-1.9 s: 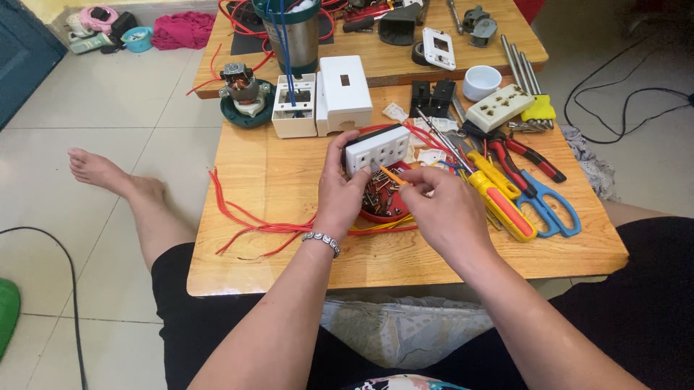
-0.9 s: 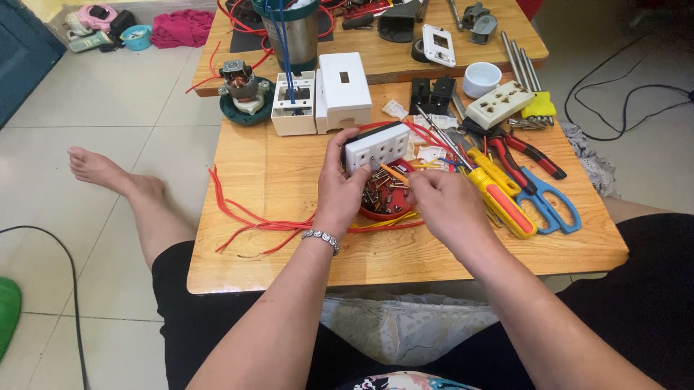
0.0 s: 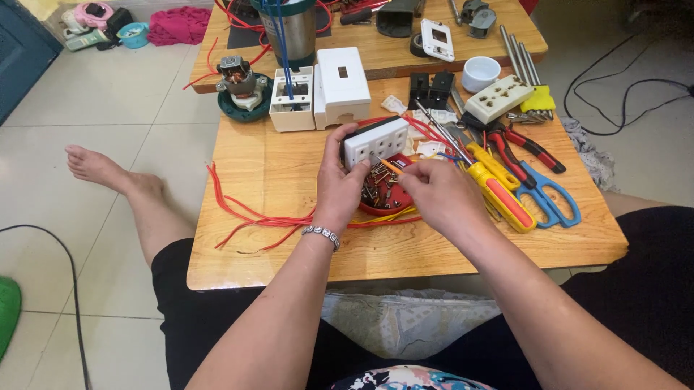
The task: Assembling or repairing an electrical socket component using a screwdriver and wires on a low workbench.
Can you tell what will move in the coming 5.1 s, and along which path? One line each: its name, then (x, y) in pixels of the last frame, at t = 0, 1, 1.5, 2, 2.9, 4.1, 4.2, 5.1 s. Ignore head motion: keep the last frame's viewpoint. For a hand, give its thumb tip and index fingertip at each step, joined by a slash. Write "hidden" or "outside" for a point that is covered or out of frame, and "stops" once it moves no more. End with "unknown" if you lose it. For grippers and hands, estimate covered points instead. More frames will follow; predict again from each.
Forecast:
white socket faceplate: (376, 144) (370, 132) (389, 139) (348, 120) (371, 125) (369, 140) stops
black socket base: (368, 128) (367, 120) (387, 122) (316, 126) hidden (350, 128) stops
small orange screwdriver: (397, 172) (404, 176) (413, 174) (424, 151) (439, 148) (407, 164) (407, 166) (414, 175)
left hand: (366, 159)/(356, 120) (366, 156)/(362, 118) (371, 165)/(384, 129) (343, 140)/(314, 108) (357, 141)/(339, 120) (373, 146)/(351, 124) (373, 145)/(351, 125) (377, 149)/(352, 115)
right hand: (407, 182)/(404, 184) (378, 147)/(379, 155) (387, 160)/(392, 158) (411, 171)/(410, 173) (410, 131)/(416, 138) (407, 170)/(404, 160) (407, 167)/(401, 159) (414, 160)/(403, 160)

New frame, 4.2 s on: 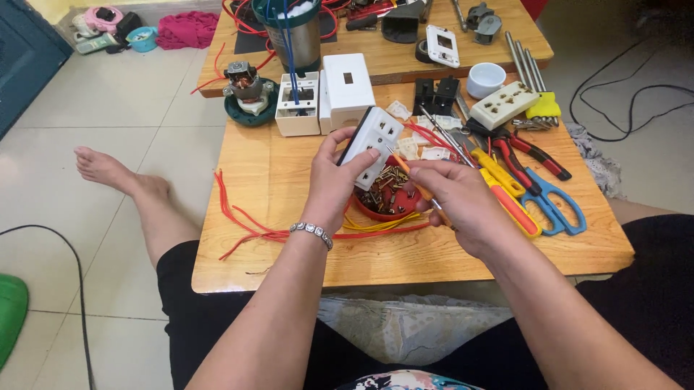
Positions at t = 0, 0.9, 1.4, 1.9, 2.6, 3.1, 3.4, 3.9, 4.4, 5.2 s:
black socket base: (355, 134) (357, 136) (361, 137) (364, 139) (364, 138) (366, 136) (368, 140) (370, 138) (371, 141) (374, 135)
left hand: (377, 151)/(356, 131) (381, 156)/(357, 122) (376, 167)/(366, 126) (373, 170)/(370, 126) (376, 169)/(371, 127) (378, 170)/(372, 128) (377, 174)/(375, 130) (389, 169)/(371, 119) (390, 170)/(374, 128) (393, 157)/(376, 126)
right hand: (411, 174)/(405, 166) (418, 167)/(407, 167) (421, 173)/(409, 174) (419, 172)/(407, 177) (417, 184)/(401, 182) (411, 187)/(400, 198) (408, 193)/(410, 194) (411, 177)/(404, 188) (409, 193)/(414, 182) (410, 178)/(407, 173)

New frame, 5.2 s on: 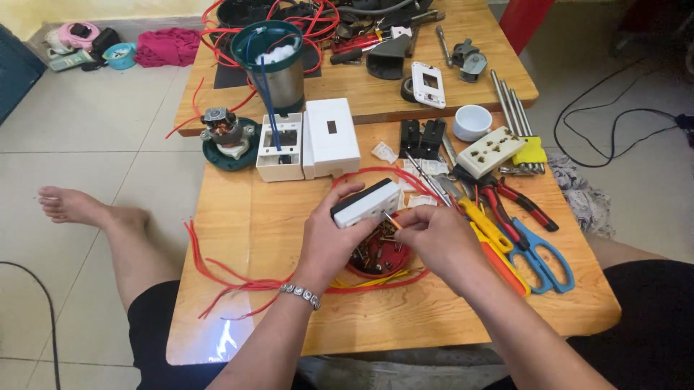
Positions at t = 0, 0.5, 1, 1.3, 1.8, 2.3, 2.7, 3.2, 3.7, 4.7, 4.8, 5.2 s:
white socket faceplate: (369, 206) (368, 196) (367, 192) (365, 190) (366, 190) (367, 189) (369, 188) (375, 192) (377, 194) (393, 196) stops
black socket base: (360, 196) (358, 186) (359, 183) (355, 180) (358, 181) (358, 179) (360, 181) (367, 186) (368, 188) (384, 189) stops
small orange screwdriver: (395, 224) (392, 213) (392, 208) (395, 203) (396, 208) (401, 202) (413, 235) (412, 235) (417, 235) (437, 244) (439, 247) (442, 246)
left hand: (380, 221)/(363, 184) (379, 211)/(362, 175) (382, 200)/(358, 169) (379, 197)/(348, 169) (380, 199)/(351, 169) (378, 196)/(351, 166) (375, 201)/(353, 166) (379, 209)/(361, 171) (383, 211)/(362, 177) (399, 215)/(381, 180) (400, 215)/(382, 179) (405, 212)/(386, 179)
right hand: (399, 238)/(396, 229) (401, 219)/(389, 227) (398, 219)/(395, 217) (399, 212)/(400, 213) (402, 217)/(396, 213) (394, 207)/(389, 210) (383, 194)/(386, 197) (385, 199)/(389, 197) (389, 193)/(390, 205) (404, 193)/(409, 204) stops

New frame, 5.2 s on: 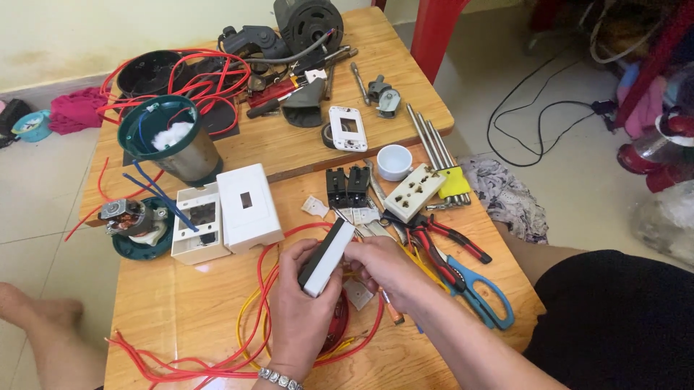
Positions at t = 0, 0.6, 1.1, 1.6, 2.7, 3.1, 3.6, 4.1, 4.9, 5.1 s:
white socket faceplate: (330, 258) (321, 251) (289, 239) (272, 240) (294, 242) (298, 244) (305, 248) stops
black socket base: (320, 252) (309, 246) (274, 236) (257, 237) (280, 238) (286, 239) (295, 243) stops
small orange screwdriver: (386, 300) (353, 236) (360, 243) (354, 251) (360, 256) (359, 253) (349, 263) stops
left hand: (341, 276)/(316, 242) (332, 267)/(303, 240) (303, 257)/(273, 230) (286, 254)/(253, 233) (307, 255)/(276, 235) (311, 259)/(282, 235) (317, 264)/(292, 237) (311, 256)/(286, 241) stops
right hand: (345, 249)/(350, 262) (340, 246)/(348, 257) (350, 254)/(357, 266) (344, 260)/(353, 272) (354, 267)/(361, 277) (353, 264)/(363, 274) (343, 273)/(351, 280) stops

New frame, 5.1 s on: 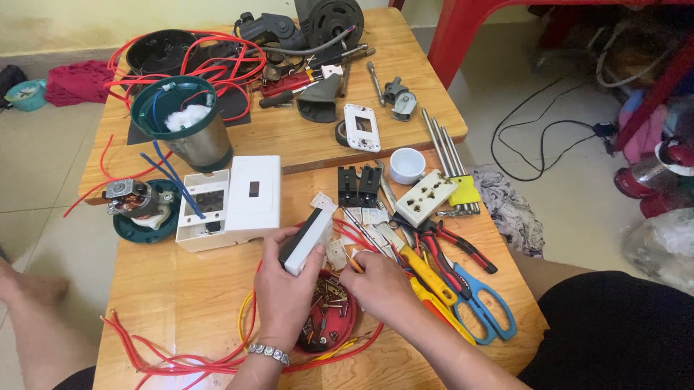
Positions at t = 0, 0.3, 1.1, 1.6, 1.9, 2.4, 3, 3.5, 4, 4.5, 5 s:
white socket faceplate: (310, 242) (311, 243) (312, 262) (289, 262) (261, 296) (258, 350) (276, 344) (298, 338) (377, 246) (357, 264) (357, 264)
black socket base: (299, 235) (300, 237) (305, 248) (279, 248) (244, 284) (234, 341) (252, 327) (278, 318) (270, 315) (268, 314) (279, 319)
small orange screwdriver: (355, 264) (353, 268) (357, 275) (367, 271) (355, 271) (359, 288) (364, 327) outside (397, 299) (379, 334) (350, 365)
left hand: (320, 252)/(298, 233) (320, 252)/(298, 234) (329, 266)/(307, 246) (302, 260)/(278, 240) (272, 291)/(245, 272) (248, 339)/(241, 318) (243, 338)/(255, 307) (271, 336)/(272, 303) (225, 328)/(249, 292) (283, 330)/(257, 294) (295, 334)/(271, 298)
right hand: (347, 273)/(354, 282) (346, 278)/(353, 285) (353, 283)/(357, 291) (353, 287)/(359, 290) (346, 286)/(349, 287) (343, 308)/(350, 303) (337, 309)/(336, 311) (279, 334)/(327, 296) (387, 229)/(393, 229) (366, 331)/(367, 284) (323, 375)/(327, 335)

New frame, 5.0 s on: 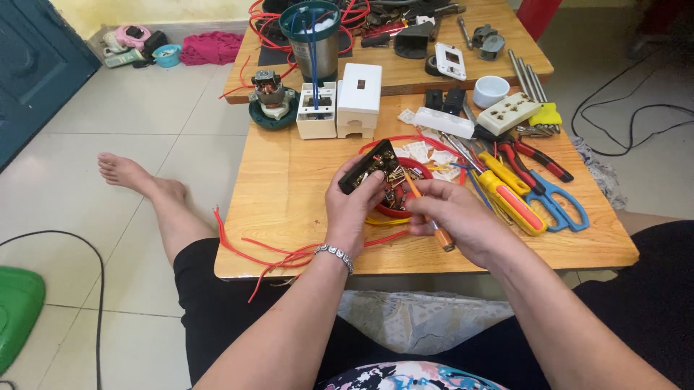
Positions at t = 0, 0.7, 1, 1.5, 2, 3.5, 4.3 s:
small orange screwdriver: (424, 207) (415, 193) (414, 192) (420, 193) (411, 184) (433, 157) (433, 179)
left hand: (383, 174)/(363, 156) (388, 179)/(370, 160) (387, 179)/(371, 158) (392, 184)/(378, 158) (394, 185)/(379, 161) (379, 172)/(361, 155) (375, 174)/(356, 157)
right hand: (404, 204)/(405, 190) (423, 189)/(413, 184) (423, 191)/(413, 187) (427, 192)/(417, 190) (424, 198)/(412, 190) (437, 171)/(435, 156) (486, 178)/(483, 168)

